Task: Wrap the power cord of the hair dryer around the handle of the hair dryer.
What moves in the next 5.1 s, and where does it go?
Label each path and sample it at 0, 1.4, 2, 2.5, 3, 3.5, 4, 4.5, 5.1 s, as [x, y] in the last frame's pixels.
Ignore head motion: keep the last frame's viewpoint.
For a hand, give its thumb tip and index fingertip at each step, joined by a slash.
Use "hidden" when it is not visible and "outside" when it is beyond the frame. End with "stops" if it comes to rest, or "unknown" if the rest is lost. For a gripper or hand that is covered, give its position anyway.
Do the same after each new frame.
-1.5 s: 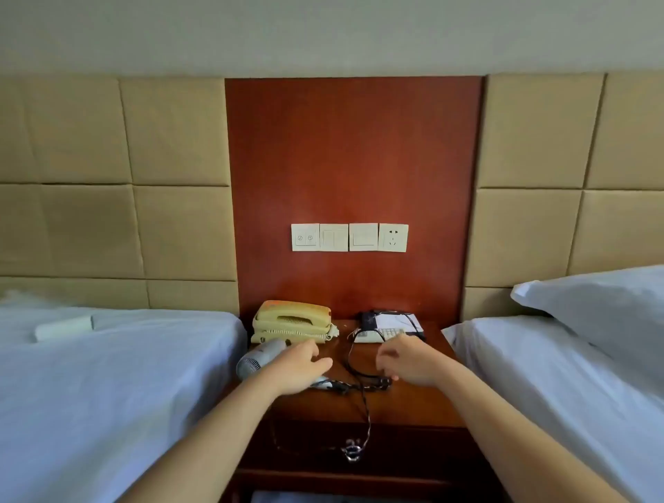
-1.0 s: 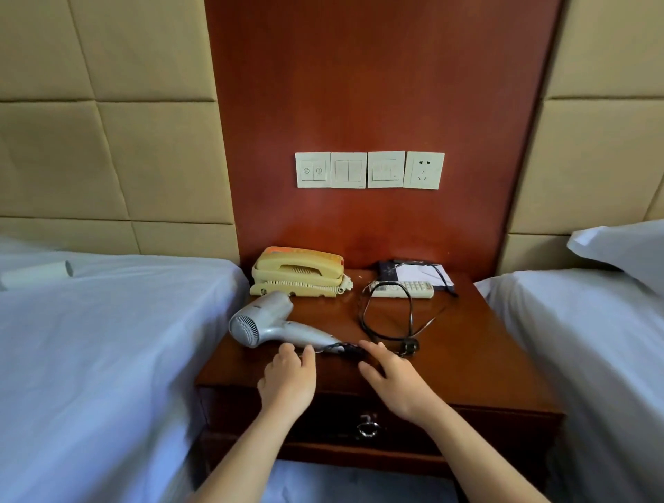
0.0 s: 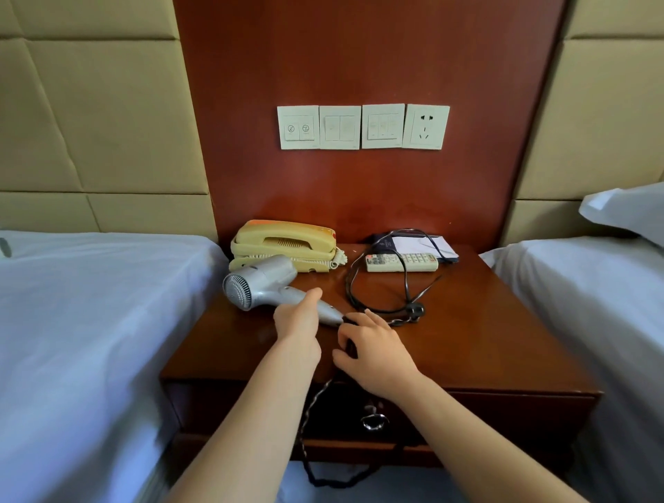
silver hair dryer: [272, 290] [223, 264] [231, 269] [224, 265] [181, 269] [202, 223] [292, 223] [338, 286] [408, 339]
black power cord: [386, 313] [384, 293] [363, 328] [354, 330] [346, 323] [369, 315] [375, 316] [394, 309] [396, 279]
left hand: [319, 289]/[302, 301] [256, 260]/[248, 256] [260, 264]/[260, 263] [253, 244]/[252, 251] [231, 261]/[219, 259] [242, 258]/[214, 232] [301, 280]/[291, 233] [336, 319]/[339, 289] [386, 333]/[390, 354]
right hand: [329, 349]/[339, 348] [420, 278]/[416, 262] [391, 309]/[364, 283] [333, 303]/[328, 365] [331, 337]/[356, 358] [382, 311]/[419, 324] [386, 296]/[432, 310] [405, 298]/[442, 293] [420, 265]/[463, 269]

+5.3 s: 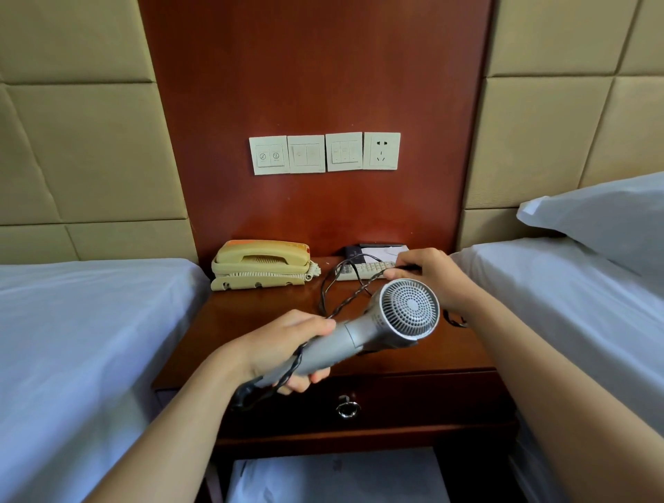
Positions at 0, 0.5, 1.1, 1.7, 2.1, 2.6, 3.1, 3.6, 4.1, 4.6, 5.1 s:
silver hair dryer: [365, 330] [338, 277] [317, 266] [325, 270] [314, 266] [311, 278] [296, 284] [277, 288] [259, 290] [241, 290] [231, 286]
black power cord: [363, 285] [382, 316] [375, 303] [350, 314] [356, 304] [353, 315] [352, 309] [345, 309] [331, 310] [335, 303] [374, 292]
left hand: [335, 323]/[339, 351] [322, 288]/[334, 325] [320, 302]/[302, 289] [341, 301]/[317, 291] [317, 277]/[303, 288] [307, 289]/[296, 305] [293, 295]/[284, 308] [275, 297]/[265, 309] [260, 300]/[251, 316] [243, 299]/[229, 308] [234, 297]/[223, 315]
right hand: [382, 275]/[403, 284] [381, 293]/[379, 297] [379, 297]/[381, 298] [342, 300]/[363, 305] [370, 294]/[374, 291] [345, 311]/[346, 285] [342, 292]/[340, 269] [325, 318]/[332, 313] [324, 320]/[360, 333] [344, 292]/[382, 308] [410, 260]/[426, 292]

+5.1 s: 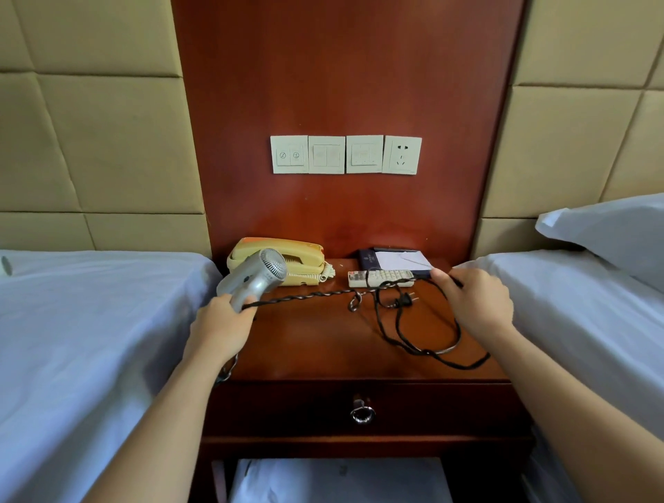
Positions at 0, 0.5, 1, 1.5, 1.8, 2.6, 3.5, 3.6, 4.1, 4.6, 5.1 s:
silver hair dryer: [250, 283] [235, 286] [307, 269] [292, 269] [306, 281] [348, 306] [283, 268] [298, 273] [307, 287] [318, 303] [294, 273]
black power cord: [394, 297] [399, 304] [353, 342] [355, 317] [355, 310] [427, 338] [353, 314] [347, 310] [391, 366] [394, 326] [364, 364]
left hand: [253, 294]/[240, 311] [241, 298]/[236, 319] [306, 281]/[296, 291] [295, 278]/[290, 299] [290, 288]/[293, 307] [325, 301]/[325, 338] [255, 272]/[267, 293] [264, 271]/[273, 299] [313, 307]/[307, 317] [302, 294]/[281, 321] [268, 289]/[277, 308]
right hand: [433, 266]/[449, 299] [431, 281]/[452, 302] [346, 292]/[339, 304] [352, 298]/[373, 314] [358, 287]/[376, 307] [382, 279]/[391, 296] [310, 282]/[322, 289] [317, 272]/[332, 284] [288, 293]/[301, 306] [333, 307]/[353, 319] [313, 332]/[329, 342]

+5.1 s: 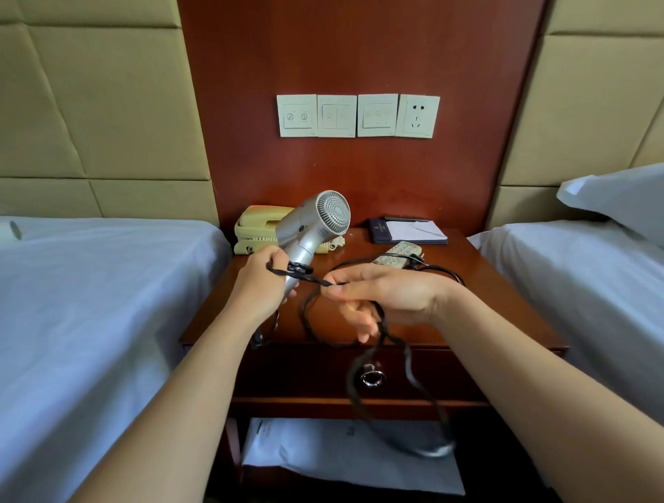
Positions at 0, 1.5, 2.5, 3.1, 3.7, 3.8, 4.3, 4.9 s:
silver hair dryer: [304, 236] [365, 280] [325, 234] [374, 258] [384, 271] [389, 271] [392, 264] [390, 261]
black power cord: [378, 327] [433, 311] [393, 283] [390, 301] [411, 315] [419, 322] [466, 296] [443, 282]
left hand: [278, 253]/[287, 272] [330, 267]/[330, 302] [294, 248]/[313, 263] [356, 236]/[354, 269] [387, 265]/[365, 259] [388, 264]/[368, 255] [383, 255]/[366, 278] [375, 250]/[354, 274]
right hand: [325, 294]/[341, 304] [409, 274]/[410, 285] [398, 283]/[417, 294] [392, 241]/[390, 251] [382, 246]/[388, 260] [392, 250]/[405, 266] [423, 263]/[439, 279] [436, 260]/[448, 278]

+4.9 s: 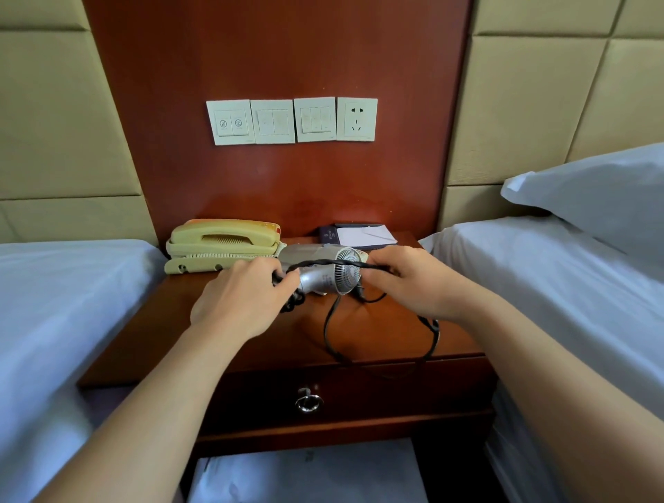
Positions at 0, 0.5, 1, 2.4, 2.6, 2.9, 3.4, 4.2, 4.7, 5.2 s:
silver hair dryer: [314, 273] [320, 308] [313, 322] hidden [294, 241] [255, 238] [184, 254] [169, 266] [205, 247] [183, 233]
black power cord: [369, 292] [343, 263] [323, 276] [368, 297] [358, 290] [335, 278] [321, 267] [315, 285] [276, 278] [298, 306]
left hand: [297, 262]/[274, 291] [286, 288]/[264, 311] [279, 299]/[264, 326] unknown
right hand: [361, 269]/[374, 288] [352, 238]/[370, 267] [319, 248]/[342, 277] [356, 268]/[365, 293] [359, 266]/[374, 290] [342, 274]/[363, 300] [345, 252]/[369, 272] [347, 259]/[362, 267] [286, 276]/[263, 256] [214, 286]/[226, 304]

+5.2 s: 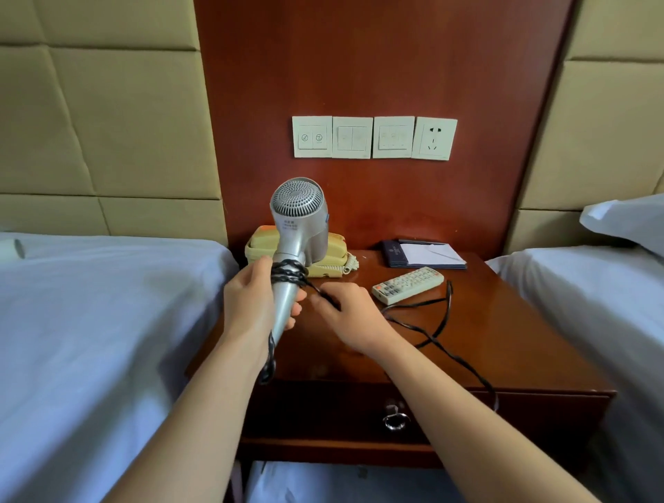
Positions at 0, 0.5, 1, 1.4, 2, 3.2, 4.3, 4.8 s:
silver hair dryer: [294, 243] [263, 250] [311, 251] [346, 251] [338, 254] [391, 276] [382, 291] [407, 283]
black power cord: [396, 323] [326, 279] [370, 258] [412, 276] [428, 306] [456, 342] [453, 299] [440, 316]
left hand: [271, 261]/[293, 273] [236, 253]/[260, 279] [289, 253]/[301, 272] [323, 254]/[330, 273] [343, 260]/[333, 263] [389, 276]/[380, 286] [364, 282]/[367, 294] [373, 272]/[383, 291]
right hand: [312, 295]/[328, 314] [320, 279]/[340, 301] [382, 240]/[379, 250] [449, 228]/[437, 242] [430, 277]/[416, 276] [411, 272]/[431, 292] [437, 237]/[461, 255] [451, 254]/[450, 258]

